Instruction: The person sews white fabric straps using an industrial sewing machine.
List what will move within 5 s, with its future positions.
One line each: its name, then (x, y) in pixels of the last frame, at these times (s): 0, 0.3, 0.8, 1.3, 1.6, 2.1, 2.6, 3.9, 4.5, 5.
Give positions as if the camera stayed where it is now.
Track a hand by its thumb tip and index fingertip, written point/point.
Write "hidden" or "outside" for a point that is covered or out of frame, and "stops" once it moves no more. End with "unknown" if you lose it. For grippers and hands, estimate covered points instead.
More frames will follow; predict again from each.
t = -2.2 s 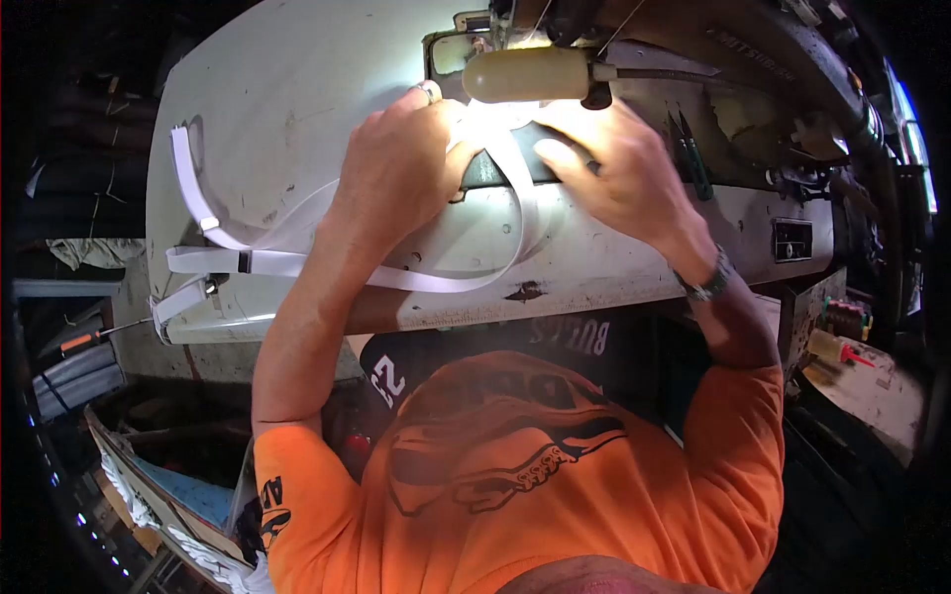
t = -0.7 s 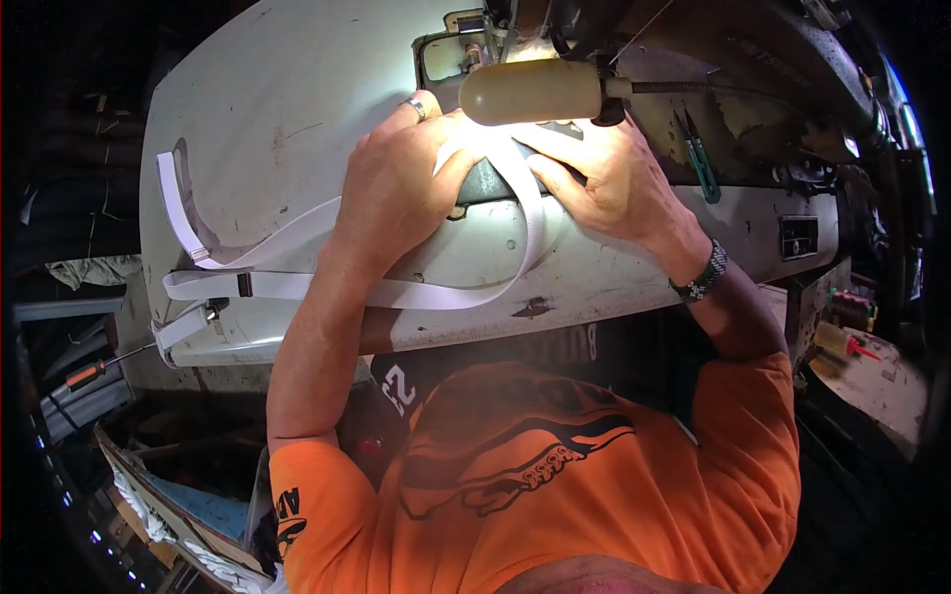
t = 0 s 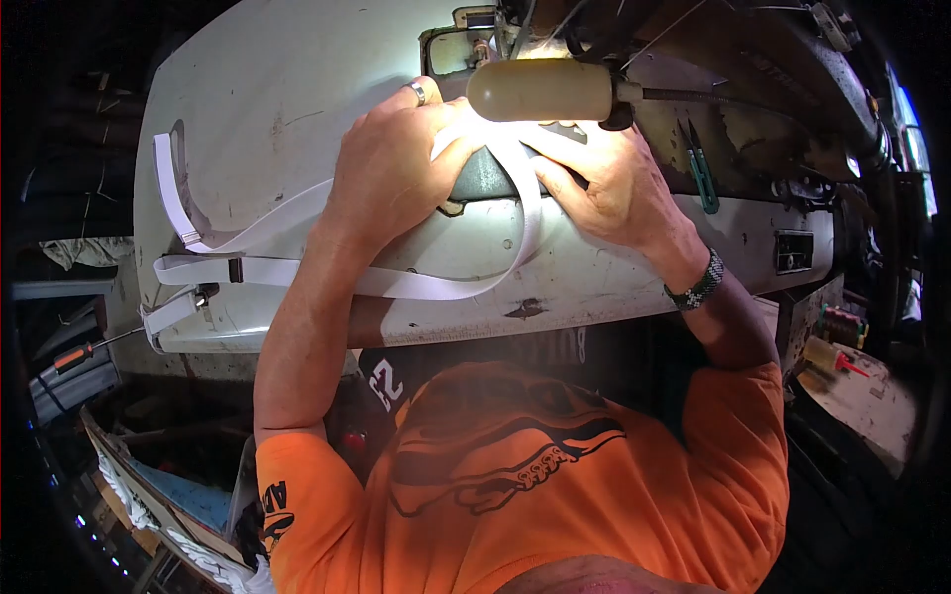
white suspender straps with metal clips: (501, 141) (496, 135) (495, 128) (490, 121) (453, 102) (357, 76) (387, 162) (487, 207) (510, 209) (512, 210)
left hand: (471, 130)/(469, 117) (465, 131)/(464, 114) (467, 127)/(464, 110) (463, 126)/(458, 115) (436, 118)/(430, 92) (329, 91)/(331, 85) (370, 210)/(376, 174) (460, 261)/(480, 233) (499, 182)/(487, 176) (502, 188)/(494, 186)
right hand: (541, 165)/(527, 139) (539, 167)/(525, 142) (545, 169)/(526, 138) (886, 105)/(879, 95) (878, 128)/(873, 105) (878, 112)/(868, 91) (879, 120)/(872, 97) (549, 201)/(544, 177) (545, 204)/(549, 190) (547, 207)/(550, 193)

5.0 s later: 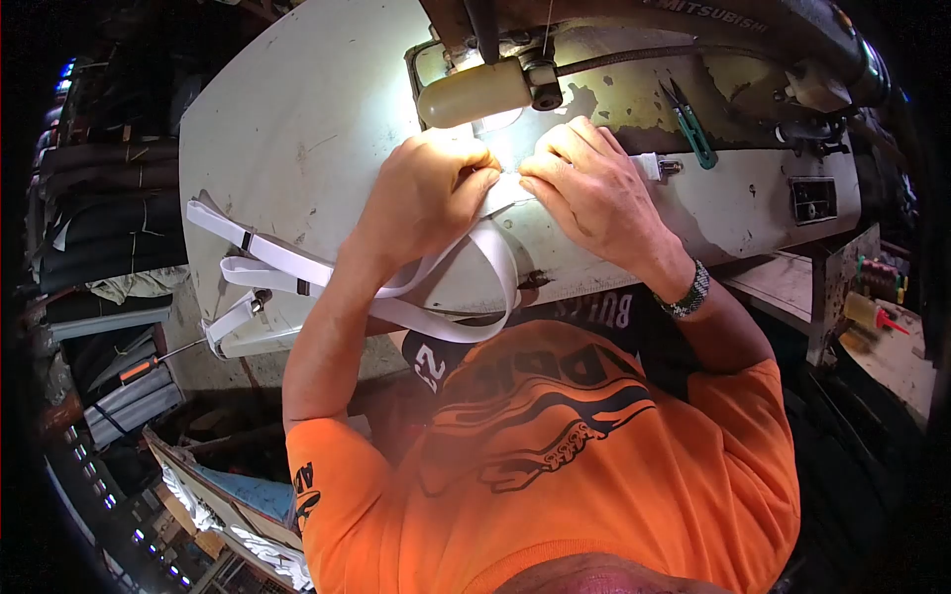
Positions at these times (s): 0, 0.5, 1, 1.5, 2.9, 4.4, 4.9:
white suspender straps with metal clips: (502, 193) (500, 194) (479, 197) (488, 196) (480, 184) (486, 165) (486, 164)
green thread snips: (691, 129) (691, 129) (691, 129) (691, 129) (688, 123) (571, 152) (558, 160)
left hand: (489, 176)/(483, 175) (490, 174)/(479, 172) (441, 166)/(441, 171) (470, 167)/(463, 165) (489, 199)/(470, 157) (509, 176)/(489, 135) (511, 174)/(489, 135)
right hand: (533, 186)/(534, 173) (535, 183)/(535, 172) (535, 183)/(537, 173) (535, 183)/(539, 174) (683, 121)/(694, 106) (554, 158)/(564, 126) (538, 163)/(548, 128)

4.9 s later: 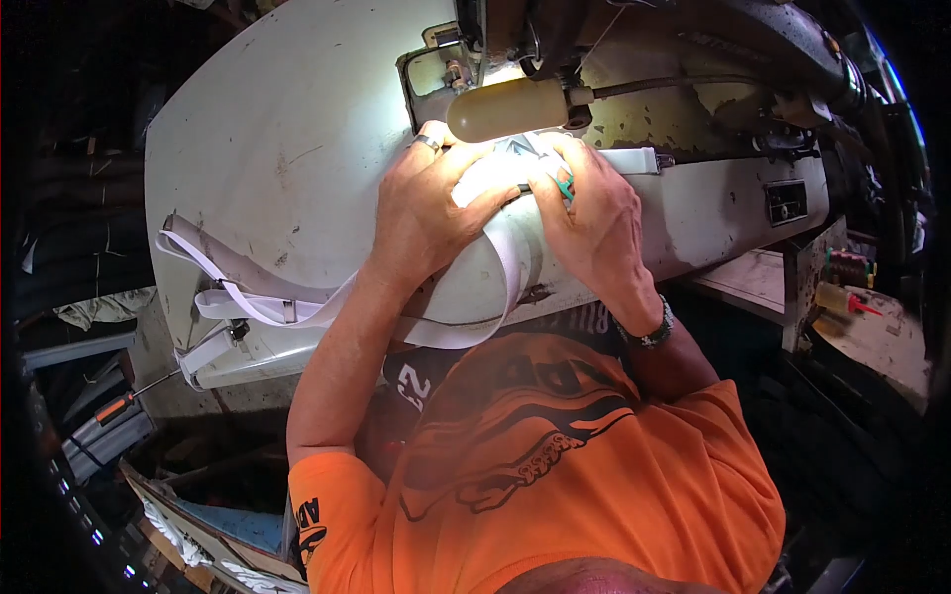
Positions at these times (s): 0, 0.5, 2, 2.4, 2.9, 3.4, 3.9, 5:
white suspender straps with metal clips: (487, 178) (492, 179) (503, 227) (498, 241) (482, 227) (467, 230) (395, 335) (465, 184)
green thread snips: (556, 174) (562, 165) (685, 131) stops
left hand: (512, 189)/(490, 148) (514, 199)/(492, 149) (486, 233)/(487, 211) (483, 233)/(482, 218) (465, 227)/(471, 209) (476, 233)/(465, 221) (384, 338)/(380, 315) (460, 199)/(450, 167)
right hand: (541, 178)/(549, 143) (551, 173)/(553, 145) (529, 184)/(524, 160) (507, 153)/(552, 149) (524, 191)/(551, 182) (526, 189)/(535, 180) (536, 167)/(564, 163) (505, 210)/(502, 173)

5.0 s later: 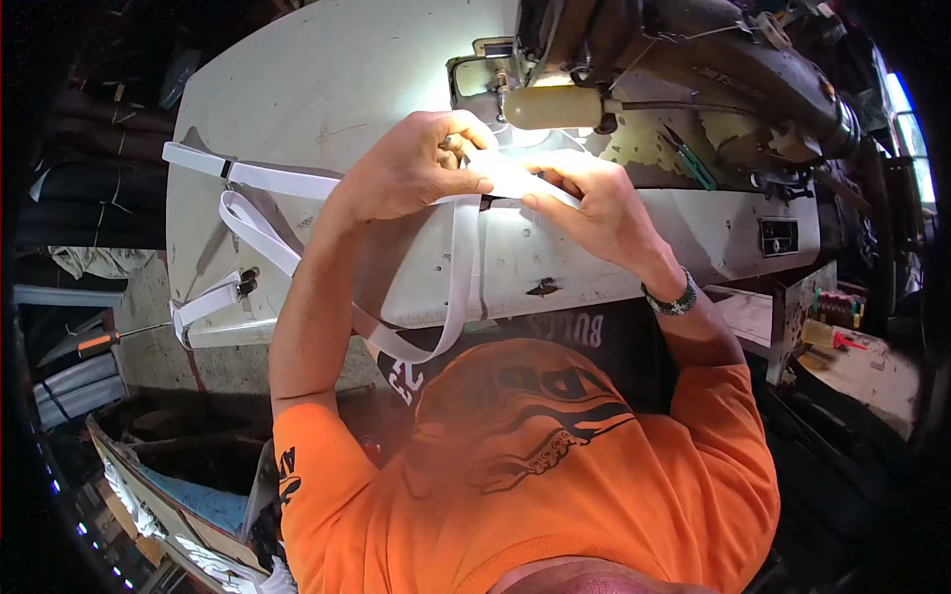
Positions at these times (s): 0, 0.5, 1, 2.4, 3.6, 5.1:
white suspender straps with metal clips: (498, 175) (503, 184) (504, 192) (495, 191) (493, 200) (518, 222)
left hand: (492, 186)/(486, 158) (493, 164)/(491, 157) (500, 176)/(501, 164) (487, 212)/(491, 176) (468, 170)/(467, 166) (490, 259)/(505, 227)
right hand: (530, 202)/(530, 172) (533, 202)/(530, 173) (531, 208)/(528, 177) (577, 177)/(587, 194) (509, 225)/(520, 193) (539, 249)/(557, 226)

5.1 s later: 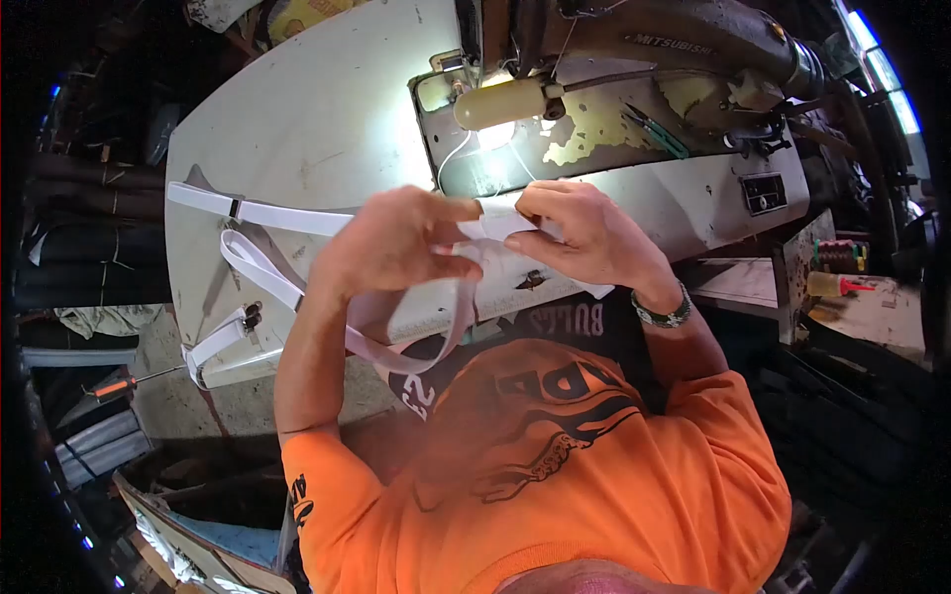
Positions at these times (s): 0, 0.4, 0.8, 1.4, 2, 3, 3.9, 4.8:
white suspender straps with metal clips: (493, 220) (462, 186) (395, 189) (333, 207) (406, 248) (406, 248) (464, 224) (454, 178)
left hand: (472, 259)/(482, 227) (256, 179)/(262, 171) (132, 164)/(130, 167) (427, 261)/(426, 208) (378, 247)/(375, 202) (468, 131)/(461, 131) (465, 249)/(467, 202) (449, 197)/(441, 156)
right hand: (516, 242)/(530, 218) (570, 210)/(520, 187) (500, 216)/(437, 207) (484, 260)/(459, 202) (599, 180)/(610, 127) (506, 131)/(502, 117) (591, 130)/(589, 114) (520, 171)/(530, 146)

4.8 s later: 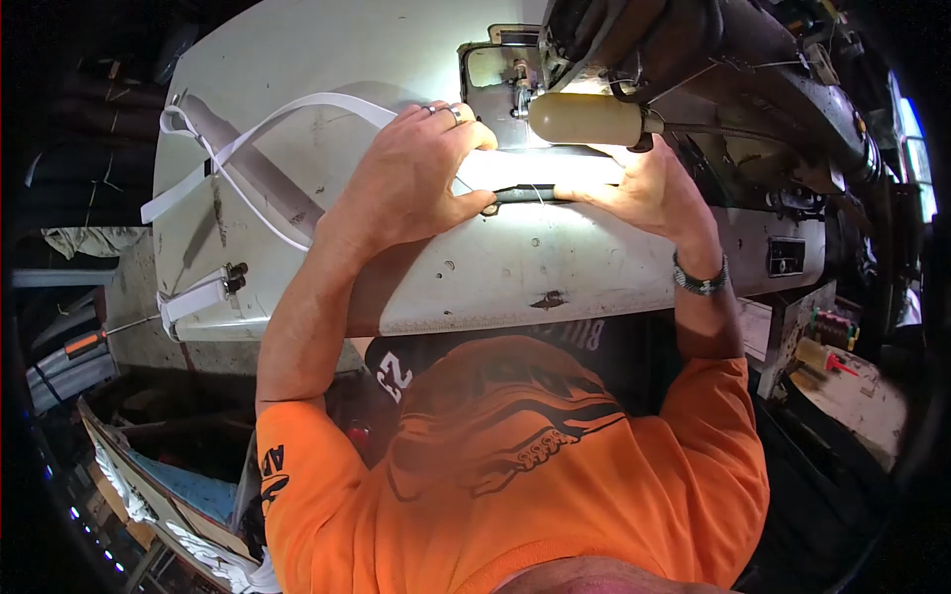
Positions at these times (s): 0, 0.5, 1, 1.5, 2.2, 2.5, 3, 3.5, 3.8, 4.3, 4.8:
white suspender straps with metal clips: (490, 169) (499, 171) (496, 173) (503, 167) (498, 177) (500, 184) (504, 194) (505, 196) (510, 195) (512, 191) (515, 186)
left hand: (483, 193)/(484, 145) (488, 189)/(486, 152) (488, 188)/(486, 154) (482, 177)/(475, 172) (477, 149)/(461, 163) (485, 158)/(464, 177) (481, 168)/(457, 185) (491, 169)/(466, 191) (482, 170)/(460, 189) (494, 173)/(476, 188) (498, 168)/(478, 186)
right hand: (567, 183)/(582, 156) (539, 179)/(544, 178) (533, 190)/(527, 174) (544, 180)/(538, 158) (551, 169)/(543, 151) (538, 175)/(529, 159) (538, 170)/(543, 166) (537, 181)/(537, 174) (541, 170)/(553, 163) (567, 166)/(571, 151) (571, 185)/(563, 176)

